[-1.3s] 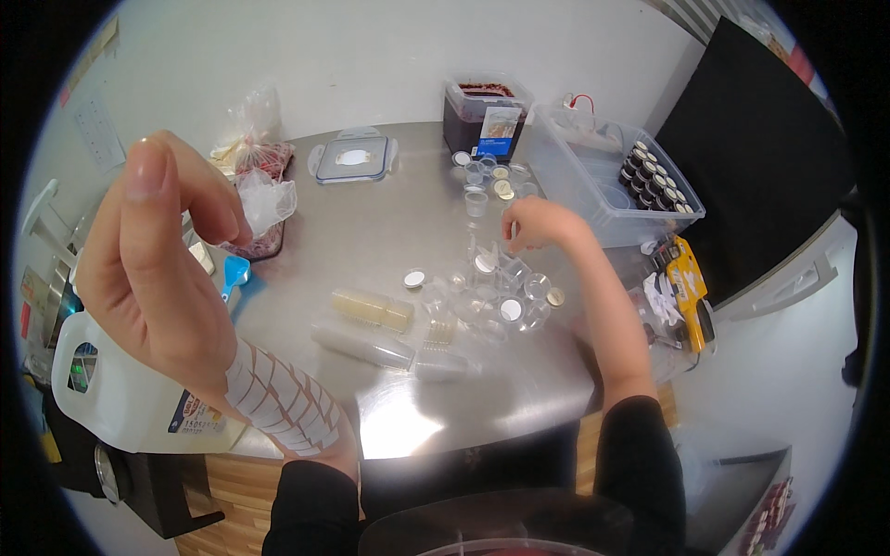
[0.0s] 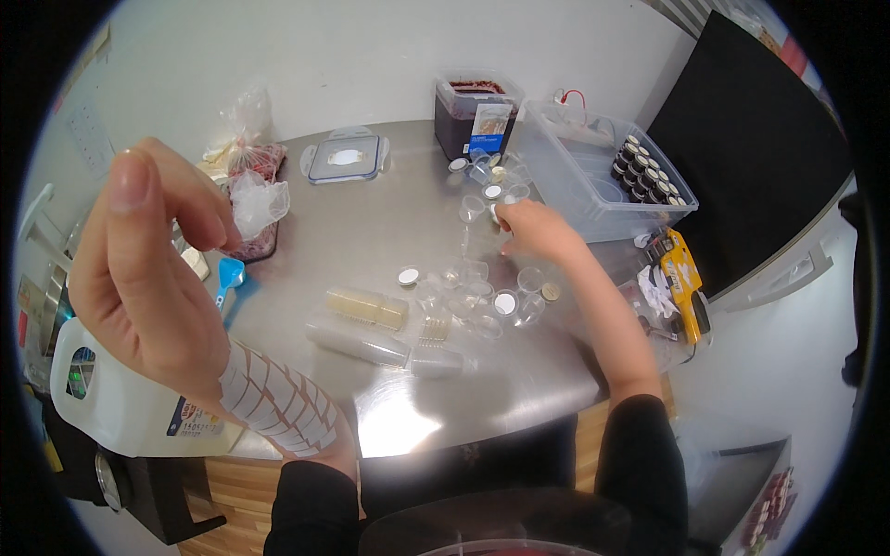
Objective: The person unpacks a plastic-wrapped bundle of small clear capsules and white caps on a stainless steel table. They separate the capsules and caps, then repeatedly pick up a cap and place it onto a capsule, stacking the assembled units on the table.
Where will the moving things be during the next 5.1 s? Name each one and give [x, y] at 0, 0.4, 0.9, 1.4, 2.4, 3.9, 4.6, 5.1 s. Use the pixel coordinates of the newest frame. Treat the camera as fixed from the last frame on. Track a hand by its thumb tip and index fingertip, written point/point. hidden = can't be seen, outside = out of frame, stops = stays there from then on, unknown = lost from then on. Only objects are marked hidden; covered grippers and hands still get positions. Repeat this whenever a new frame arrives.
short stack of clear cups: [437, 361] [437, 361] [437, 361] [437, 361] [437, 361] [437, 361] [421, 411] [518, 415]
clear cup with gold cap: [551, 292] [551, 292] [551, 292] [551, 292] [509, 238] [480, 222] [480, 222] hidden
small clear cup: [530, 279] [530, 279] [530, 279] [535, 241] hidden hidden hidden hidden
small clear cup: [485, 324] [485, 324] [485, 324] [485, 324] [485, 324] [486, 263] [493, 262] [493, 262]
left hand: [123, 172]/[209, 237] [115, 178]/[207, 235] [109, 186]/[193, 233] [116, 195]/[208, 208] [109, 214]/[186, 244] [94, 216]/[174, 239] [375, 229]/[381, 247] [464, 333]/[456, 288]
right hand: [504, 249]/[509, 225] [472, 275]/[488, 259] [502, 239]/[515, 213] [534, 242]/[531, 226] [500, 245]/[506, 235] [480, 274]/[480, 254] [462, 356]/[464, 327] [481, 310]/[476, 295]

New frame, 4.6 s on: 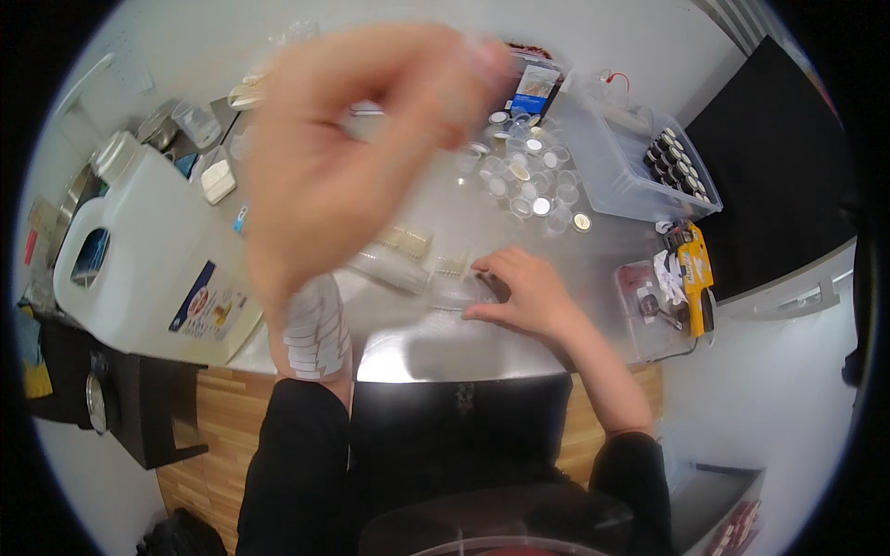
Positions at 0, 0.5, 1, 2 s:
short stack of clear cups: [459, 292] [554, 287] [500, 253] [486, 229]
left hand: [456, 105]/[446, 137] [484, 270]/[484, 226] [464, 247]/[451, 208] [454, 235]/[442, 200]
right hand: [476, 296]/[483, 269] [504, 252]/[500, 239] [515, 230]/[522, 202] [503, 241]/[501, 215]

